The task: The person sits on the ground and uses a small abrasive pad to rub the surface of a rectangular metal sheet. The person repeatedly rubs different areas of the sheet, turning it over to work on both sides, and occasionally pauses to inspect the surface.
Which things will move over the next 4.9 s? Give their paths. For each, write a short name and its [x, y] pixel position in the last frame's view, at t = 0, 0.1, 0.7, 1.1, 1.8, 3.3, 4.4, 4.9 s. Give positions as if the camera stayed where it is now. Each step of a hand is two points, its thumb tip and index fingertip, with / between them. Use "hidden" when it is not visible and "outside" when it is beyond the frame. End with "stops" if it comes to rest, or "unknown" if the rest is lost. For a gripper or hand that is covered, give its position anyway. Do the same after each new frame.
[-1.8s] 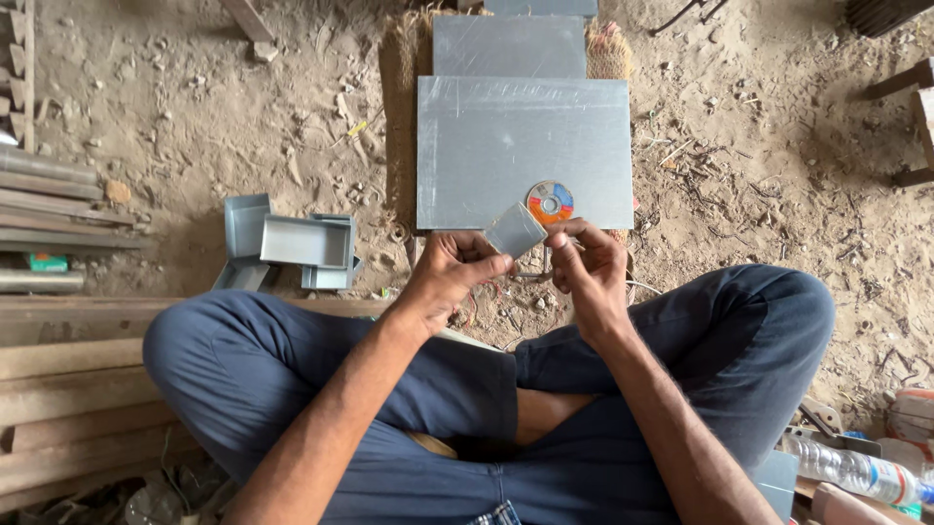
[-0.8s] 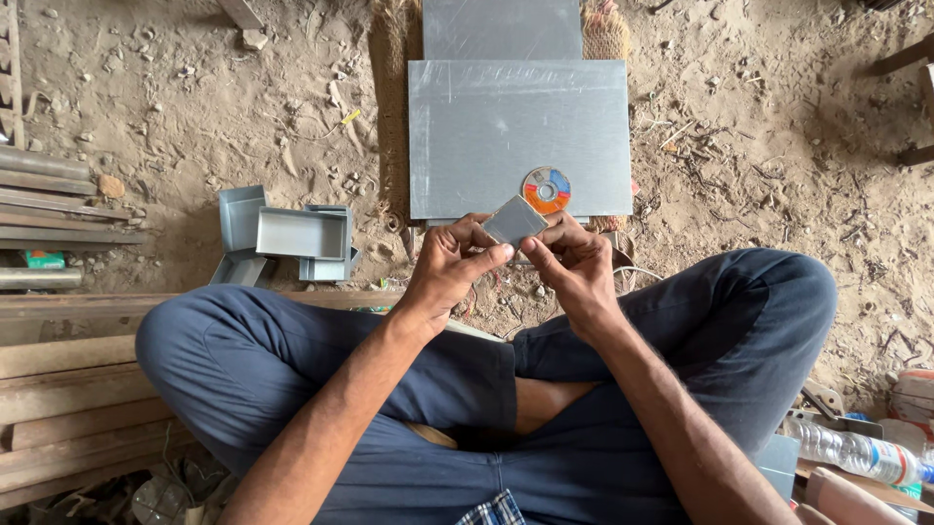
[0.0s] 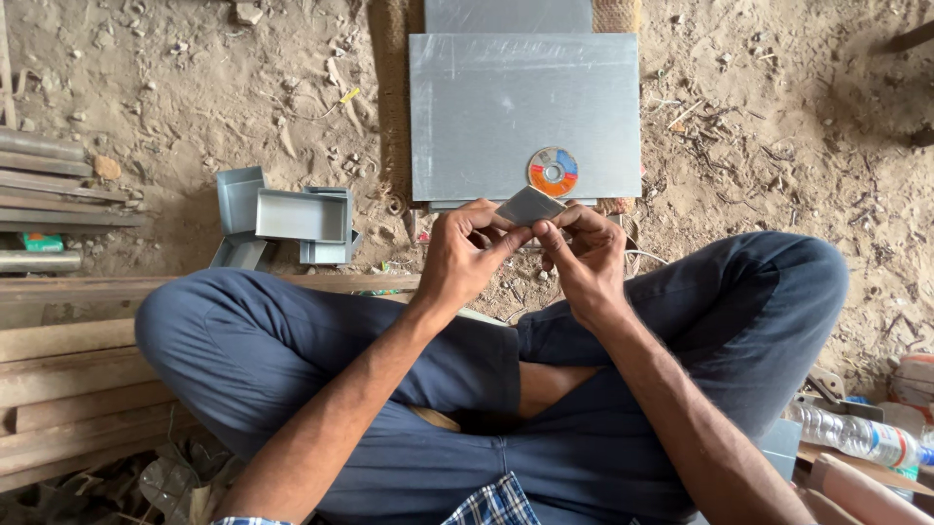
small square metal piece: [530, 207] [531, 206] [542, 199] [539, 199] [537, 201] [531, 214] [493, 196] [386, 135]
left hand: [530, 235]/[519, 238] [531, 235]/[522, 238] [536, 233]/[529, 239] [534, 228]/[528, 238] [536, 232]/[529, 237] [523, 225]/[516, 219] [490, 200]/[479, 206] [375, 145]/[379, 150]
right hand: [541, 229]/[543, 234] [541, 228]/[543, 233] [549, 218]/[550, 227] [546, 219]/[544, 221] [545, 219]/[542, 220] [561, 204]/[557, 202] [760, 153]/[751, 158] [578, 200]/[584, 157]

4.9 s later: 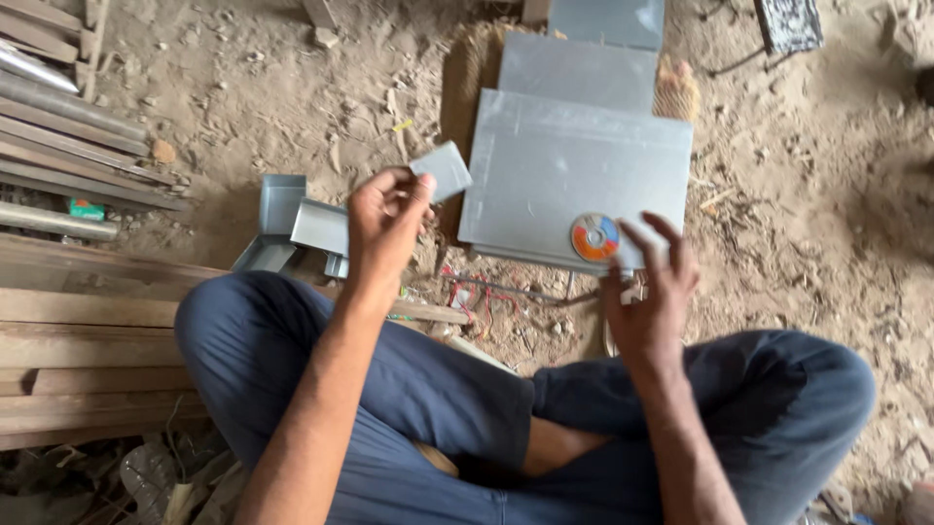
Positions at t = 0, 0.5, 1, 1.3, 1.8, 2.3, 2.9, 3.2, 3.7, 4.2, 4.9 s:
small square metal piece: [441, 172] [458, 201] [455, 255] [473, 258] [475, 262] [470, 268] [468, 254] [470, 258] [470, 257] [473, 256] [474, 263]
large rectangular metal sheet: [578, 181] [567, 184] [558, 199] [558, 195] [545, 196] [533, 195] [531, 187] stops
left hand: [430, 180]/[431, 185] [444, 205]/[444, 207] [440, 259]/[440, 251] [459, 268]/[453, 254] [435, 238]/[446, 244] [428, 227]/[444, 235] stops
right hand: [612, 263]/[625, 225] [556, 270]/[570, 217] [562, 271]/[566, 226] [511, 303]/[506, 260] [475, 291]/[501, 244] [477, 287]/[471, 259] [485, 280]/[491, 233] [486, 287]/[478, 235] [468, 285]/[483, 233] [471, 285]/[482, 235] [456, 301]/[490, 250]

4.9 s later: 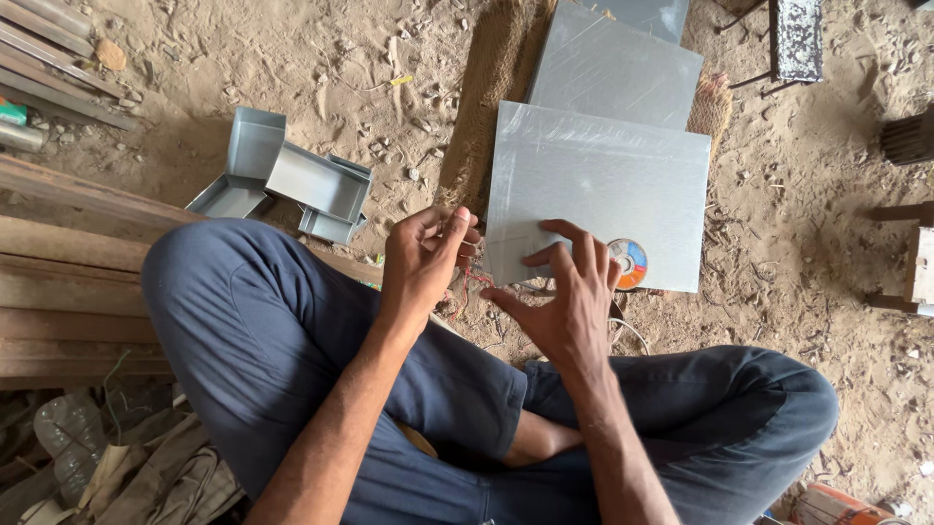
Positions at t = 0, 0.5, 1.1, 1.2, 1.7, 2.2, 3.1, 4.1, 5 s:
orange and blue abrasive disc: [625, 262] [625, 262] [625, 262] [625, 262] [625, 262] [625, 262] [573, 263] [547, 268] [547, 261]
large rectangular metal sheet: [598, 197] [597, 196] [598, 196] [597, 196] [597, 195] [598, 197] [584, 189] [591, 184] [577, 191]
left hand: [467, 213]/[477, 224] [471, 215]/[477, 233] [466, 213]/[476, 224] [466, 213]/[476, 224] [468, 218]/[476, 231] [507, 244]/[488, 261] [505, 250]/[497, 261] [506, 255]/[491, 270] [503, 256]/[493, 271]
right hand: [483, 301]/[529, 252] [494, 286]/[518, 233] [499, 283]/[520, 233] [499, 283]/[519, 233] [499, 282]/[519, 234] [499, 282]/[517, 232] [572, 258]/[600, 243] [528, 254]/[547, 241] [528, 244]/[542, 234]

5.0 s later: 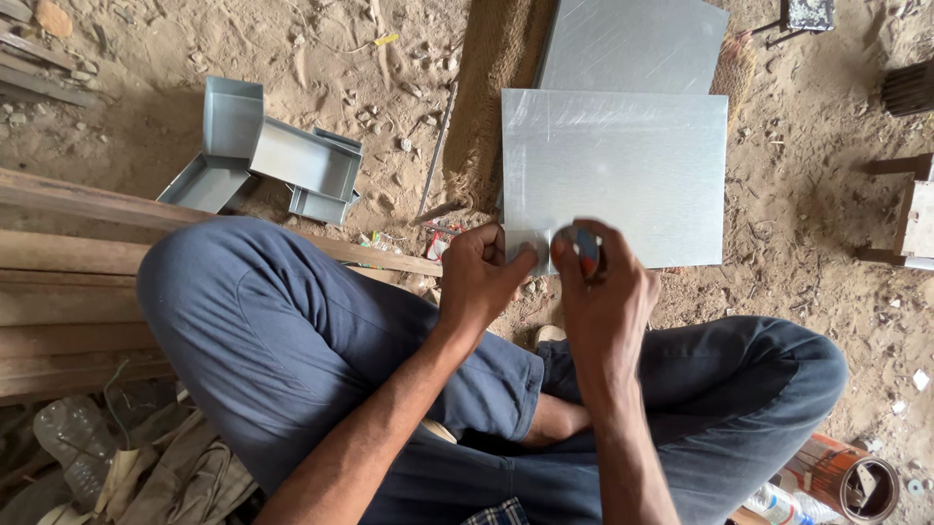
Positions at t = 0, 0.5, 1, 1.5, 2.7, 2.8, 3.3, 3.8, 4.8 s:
orange and blue abrasive disc: [578, 252] [587, 259] [587, 269] [585, 256] [586, 287] [585, 284] [581, 283] [587, 264] [595, 239]
right hand: [564, 240]/[578, 228] [568, 249]/[584, 234] [566, 258]/[582, 240] [566, 242]/[583, 229] [565, 273]/[580, 259] [565, 273]/[581, 257] [562, 266]/[573, 252] [571, 248]/[578, 233] [580, 221]/[593, 204]

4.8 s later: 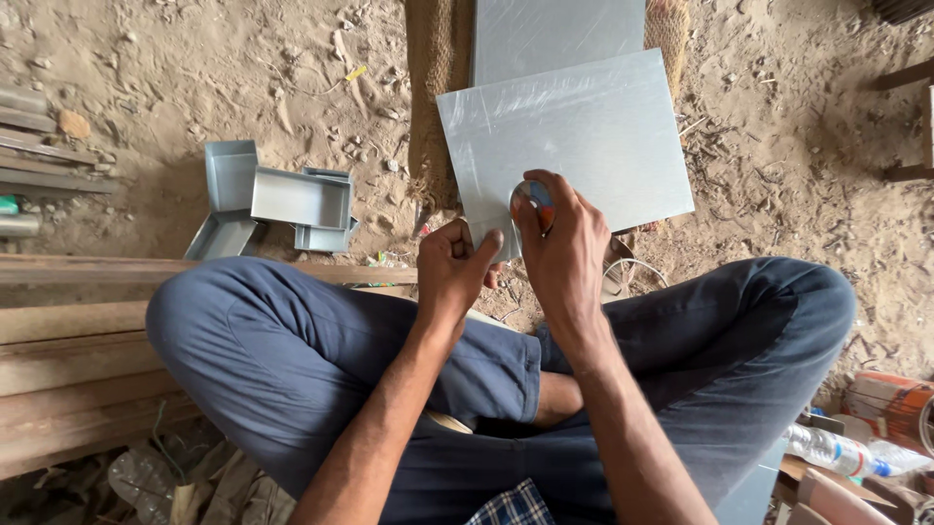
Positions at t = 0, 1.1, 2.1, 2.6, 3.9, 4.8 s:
small square metal piece: [495, 241] [483, 230] [467, 231] [468, 234] [458, 229] [498, 237]
orange and blue abrasive disc: [534, 207] [533, 186] hidden hidden [547, 189] [555, 241]
large rectangular metal sheet: [565, 152] [560, 150] [534, 145] [536, 153] [528, 147] [565, 156]
left hand: [499, 234]/[498, 243] [494, 237]/[485, 247] [472, 228]/[466, 240] [475, 234]/[466, 247] [466, 229]/[451, 249] [495, 235]/[492, 249]
right hand: [519, 193]/[529, 176] [528, 197]/[535, 168] [537, 211]/[538, 194] [532, 215]/[535, 196] [546, 197]/[551, 176] [555, 250]/[561, 232]

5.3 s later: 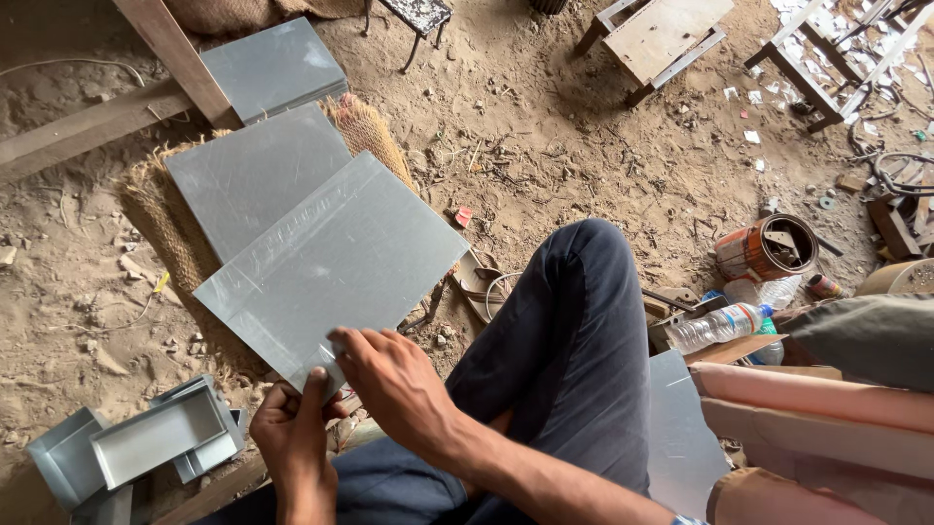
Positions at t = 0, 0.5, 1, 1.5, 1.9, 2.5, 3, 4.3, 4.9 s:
small square metal piece: [318, 372] [319, 376] [314, 372] [314, 373] [319, 370] [322, 372] [317, 370] [316, 378] [262, 394]
orange and blue abrasive disc: [339, 350] [335, 344] [327, 336] [318, 327] [342, 347] [349, 356] [333, 344] [347, 305] [420, 304]
large rectangular metal sheet: [333, 270] [336, 272] [333, 269] [334, 269] [335, 269] [338, 270] [332, 267] [324, 285] [310, 304]
left hand: [317, 373]/[323, 386] [316, 369]/[320, 390] [315, 367]/[318, 390] [316, 366]/[318, 387] [320, 368]/[325, 389] [320, 367]/[327, 391] [318, 371]/[324, 387] [313, 374]/[314, 388] [258, 383]/[228, 382]
right hand: [341, 355]/[339, 333] [337, 352]/[336, 328] [322, 340]/[326, 322] [316, 333]/[311, 309] [340, 356]/[338, 329] [349, 362]/[351, 336] [333, 352]/[333, 326] [336, 306]/[322, 275] [410, 300]/[403, 273]

